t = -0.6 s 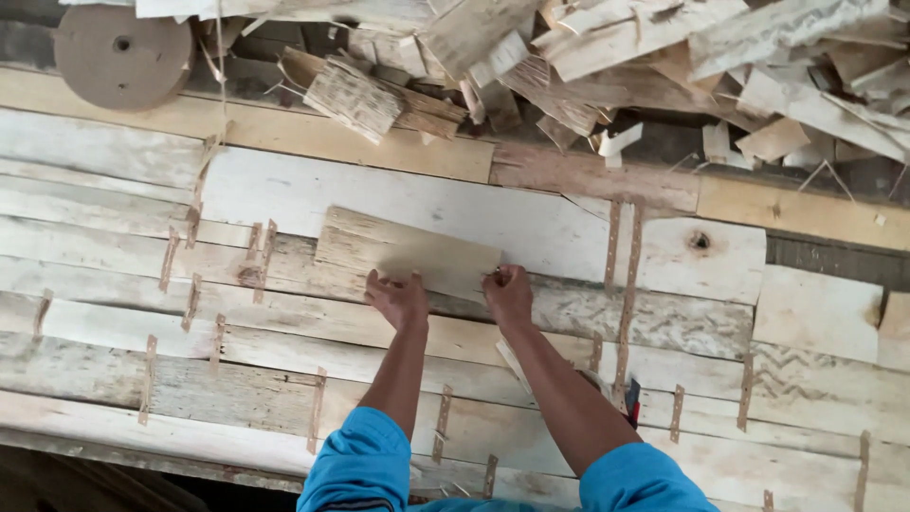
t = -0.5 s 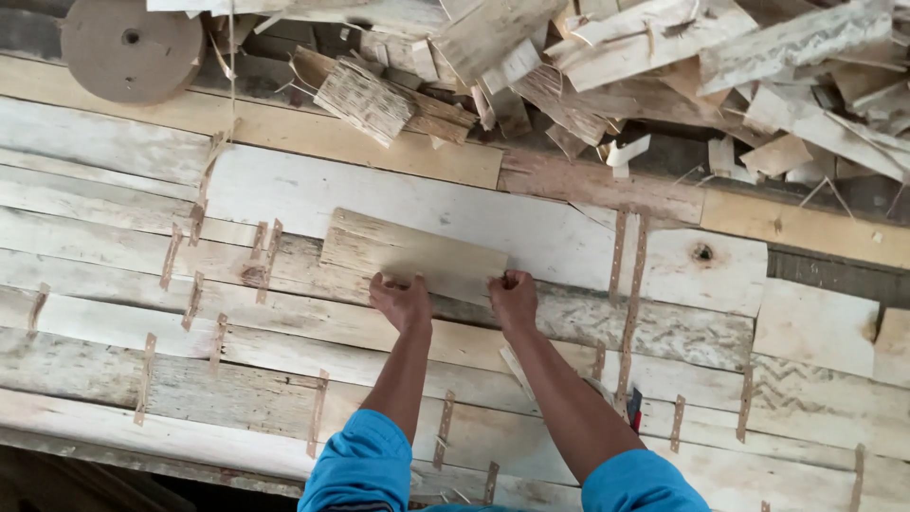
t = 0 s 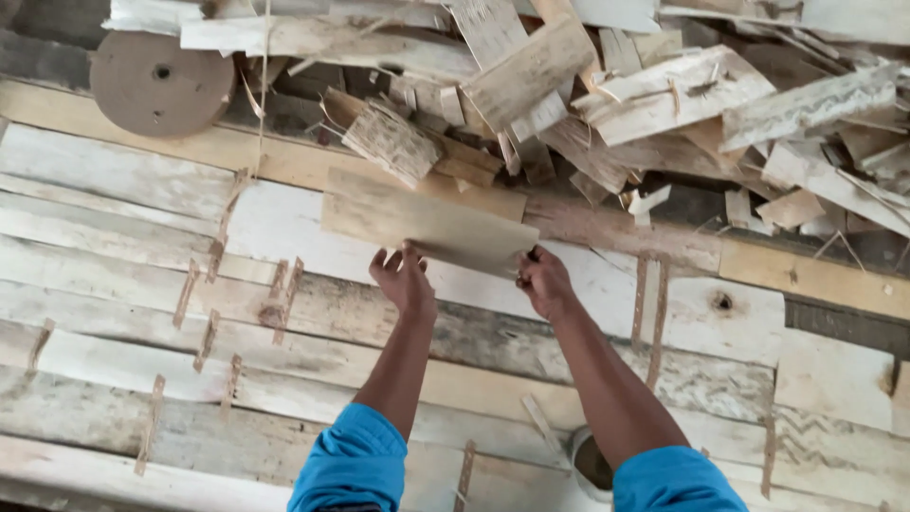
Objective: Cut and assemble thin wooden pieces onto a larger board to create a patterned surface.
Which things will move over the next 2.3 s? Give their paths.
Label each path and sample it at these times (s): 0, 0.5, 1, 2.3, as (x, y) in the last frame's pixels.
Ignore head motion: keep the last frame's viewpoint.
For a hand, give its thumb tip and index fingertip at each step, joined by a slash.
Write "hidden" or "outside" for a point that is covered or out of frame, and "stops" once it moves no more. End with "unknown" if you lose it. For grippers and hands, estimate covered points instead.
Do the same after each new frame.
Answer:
wide tan veneer sheet: (428, 225) (447, 80) stops
small speckled veneer scrap: (391, 144) (391, 144) (403, 117) (434, 158)
brown veneer scrap: (466, 162) (466, 162) (470, 132) (500, 168)
small round cup with dark contents: (591, 462) (591, 462) (591, 462) (564, 442)
left hand: (407, 241)/(385, 252) (413, 132)/(391, 132) (410, 134)/(401, 133) (563, 450)/(564, 431)
right hand: (519, 270)/(522, 259) (535, 120)/(535, 121) (477, 169)/(466, 142) (614, 497)/(619, 469)

